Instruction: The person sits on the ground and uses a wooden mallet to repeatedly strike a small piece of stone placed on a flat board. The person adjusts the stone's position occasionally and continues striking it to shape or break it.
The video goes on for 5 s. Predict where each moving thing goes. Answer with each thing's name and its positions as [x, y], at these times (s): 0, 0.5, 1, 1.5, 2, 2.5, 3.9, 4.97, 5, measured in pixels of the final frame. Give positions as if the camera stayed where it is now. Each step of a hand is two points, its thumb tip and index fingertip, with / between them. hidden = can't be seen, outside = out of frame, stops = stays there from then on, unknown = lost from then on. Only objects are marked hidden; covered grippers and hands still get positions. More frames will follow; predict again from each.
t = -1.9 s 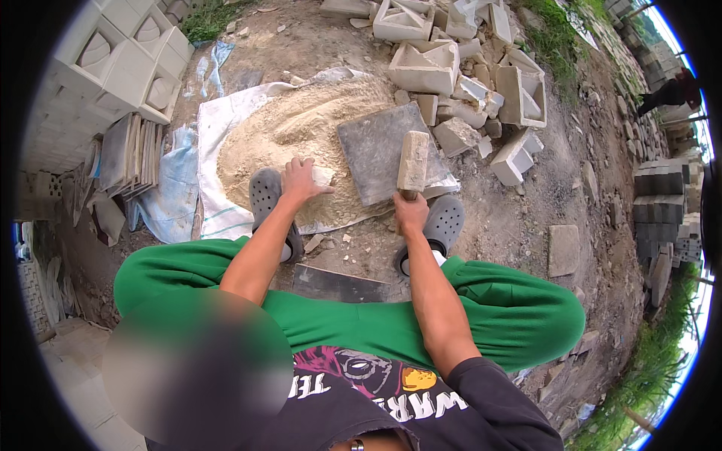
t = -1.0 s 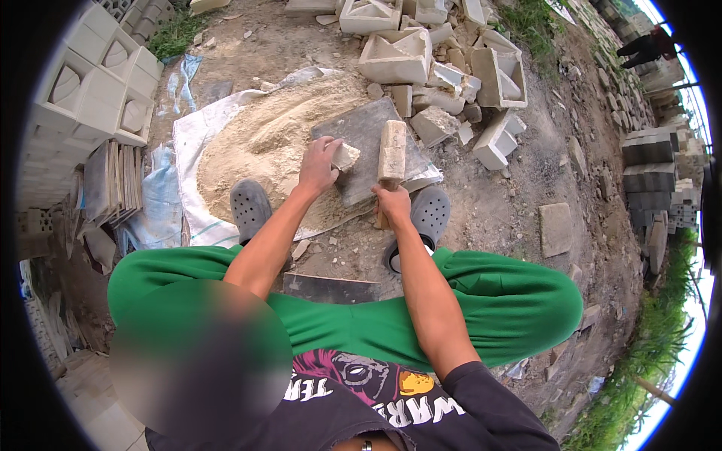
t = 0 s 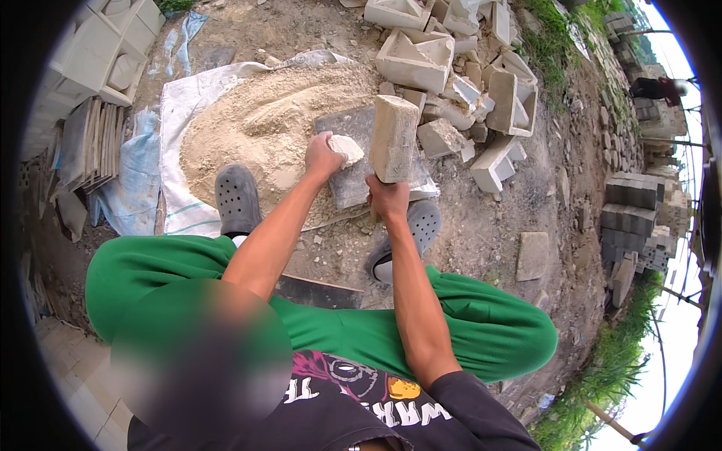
wooden mallet: [393, 144] [396, 136] [395, 131] [393, 128] [392, 131] [390, 136] [396, 135] [365, 156] [365, 154]
right hand: [369, 178]/[373, 182] [371, 172]/[375, 178] [374, 169]/[377, 174] [370, 167]/[372, 175] [372, 168]/[375, 175] [367, 175]/[370, 181] [366, 173]/[369, 181] [350, 189]/[354, 194] [351, 189]/[355, 194]

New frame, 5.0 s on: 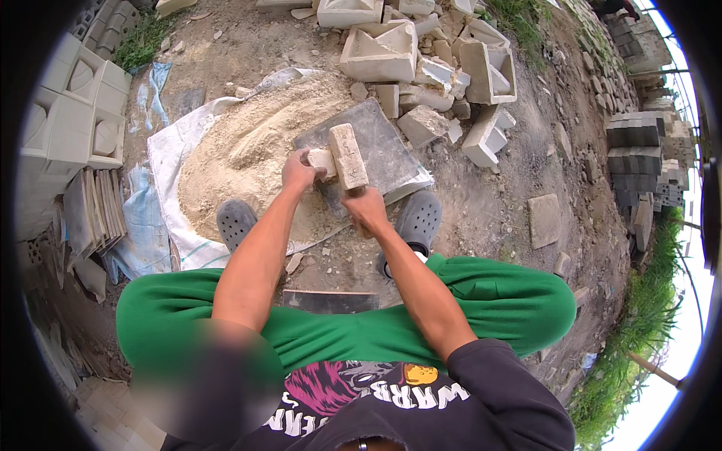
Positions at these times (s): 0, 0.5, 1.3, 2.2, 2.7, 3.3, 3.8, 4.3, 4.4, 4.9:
wooden mallet: [349, 161] [369, 123] [366, 131] [354, 140] [355, 143] [357, 126] [371, 119] [368, 119] [371, 126] [359, 132]
left hand: [323, 175]/[307, 155] [323, 168]/[302, 165] [325, 168]/[306, 173] [323, 169]/[305, 169] [323, 168]/[305, 170] [326, 169]/[309, 170] stops
right hand: [343, 198]/[349, 201] [357, 169]/[361, 173] [360, 175]/[364, 178] [355, 178]/[363, 182] [356, 183]/[361, 186] [350, 173]/[358, 177] [358, 169]/[363, 174] [360, 166]/[365, 171] [357, 172]/[362, 176] [362, 172]/[369, 173]

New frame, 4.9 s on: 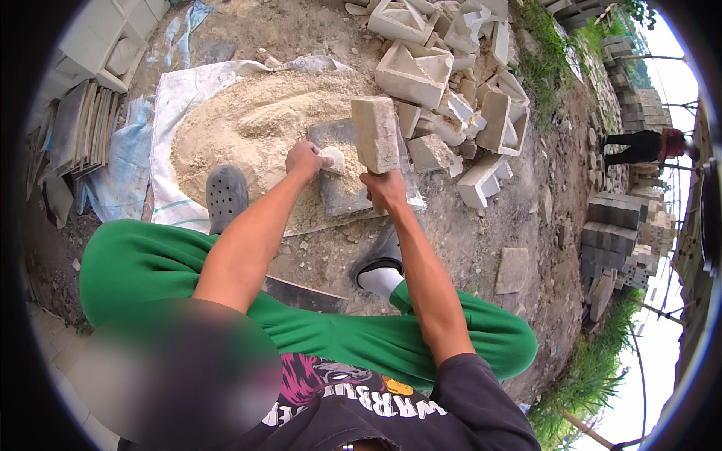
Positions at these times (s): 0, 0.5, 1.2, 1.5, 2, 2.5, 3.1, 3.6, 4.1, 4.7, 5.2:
wooden mallet: [376, 140] [359, 154] [366, 176] [369, 170] [362, 172] [357, 166] [359, 164] [364, 156] [367, 161] [363, 152] [364, 154]
left hand: [333, 164]/[317, 159] [330, 164]/[316, 157] [331, 167]/[313, 159] [330, 171]/[311, 164] [335, 173]/[314, 167] [331, 169]/[317, 154] [326, 173]/[322, 154] stops
right hand: [366, 179]/[372, 182] [359, 187]/[365, 191] [357, 212]/[361, 215] [353, 203]/[361, 202] [359, 206]/[368, 203] [352, 203]/[361, 206] [347, 200]/[356, 204] [351, 194]/[356, 199] [353, 197]/[358, 201] [350, 191]/[354, 195] [351, 193]/[357, 195]

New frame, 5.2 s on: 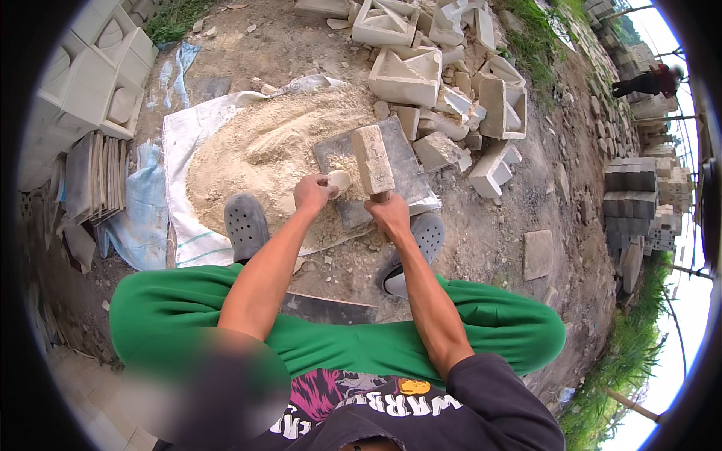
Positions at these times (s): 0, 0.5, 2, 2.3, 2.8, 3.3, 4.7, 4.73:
wooden mallet: [372, 163] [366, 167] [381, 152] [368, 162] [367, 171] [362, 172] [384, 176] [385, 175]
small pale stone piece: [338, 182] [338, 182] [336, 183] [335, 183] [338, 182] [335, 180] [306, 184] [306, 184]
left hand: [336, 190]/[325, 180] [338, 190]/[327, 179] [336, 191]/[328, 179] [336, 190]/[327, 179] [338, 188]/[328, 179] [335, 185]/[327, 174] [349, 186]/[348, 174] [349, 185]/[350, 174]
right hand: [366, 203]/[372, 204] [364, 206]/[369, 207] [362, 193]/[370, 185] [366, 201]/[375, 203] [370, 210]/[378, 207] [370, 212]/[381, 209] [369, 208]/[373, 211] [370, 208]/[373, 211]

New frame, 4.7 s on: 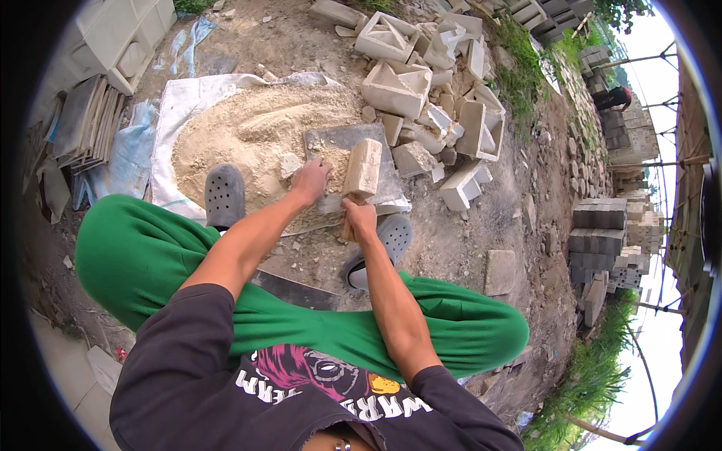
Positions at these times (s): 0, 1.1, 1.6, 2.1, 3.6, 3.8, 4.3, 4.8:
wooden mallet: [362, 173] [353, 150] [354, 151] [342, 169] [375, 177] [378, 179] [362, 151] [358, 154]
left hand: [328, 177]/[329, 167] [304, 171]/[305, 162] [305, 178]/[306, 168] [312, 193]/[306, 189] [322, 175]/[325, 158] [329, 169]/[333, 156] [312, 165]/[312, 155] [319, 180]/[321, 174]
right hand: [344, 201]/[346, 205] [338, 187]/[346, 189] [342, 189]/[347, 193] [338, 208]/[347, 209] [357, 206]/[362, 212] [359, 206]/[363, 210] [343, 187]/[348, 191] [342, 189]/[347, 193]

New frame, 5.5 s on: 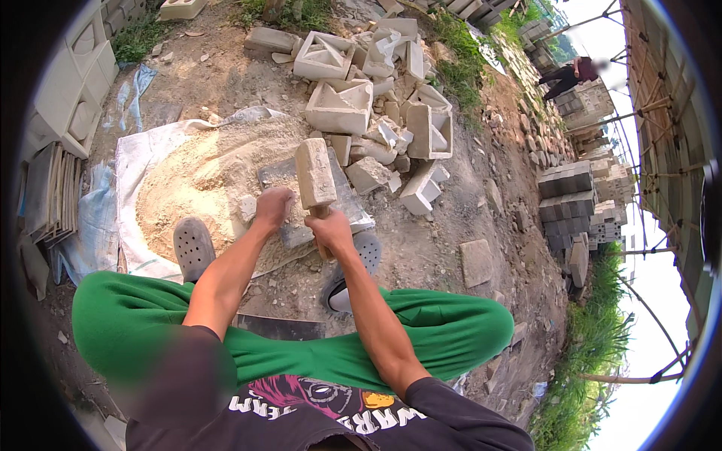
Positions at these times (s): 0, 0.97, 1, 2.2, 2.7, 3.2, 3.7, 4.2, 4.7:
wooden mallet: [316, 178] [302, 194] [308, 193] [327, 170] [330, 171] [339, 164] [331, 160] [318, 197] [325, 198]
small pale stone piece: [247, 206] [251, 204] [251, 203] [292, 195] stops
left hand: [290, 199]/[290, 200] [256, 215]/[250, 191] [256, 214]/[250, 190] [289, 205]/[284, 189] [290, 204]/[283, 188] [290, 204]/[285, 188] [290, 206]/[285, 189] [287, 200]/[281, 188] [269, 224]/[264, 217]
right hand: [307, 219]/[313, 224] [298, 231]/[308, 233] [300, 229]/[310, 231] [311, 206]/[316, 206] [312, 208]/[318, 212] [319, 203]/[324, 206] [317, 199]/[323, 203] [309, 230]/[316, 230] [313, 232]/[317, 234]

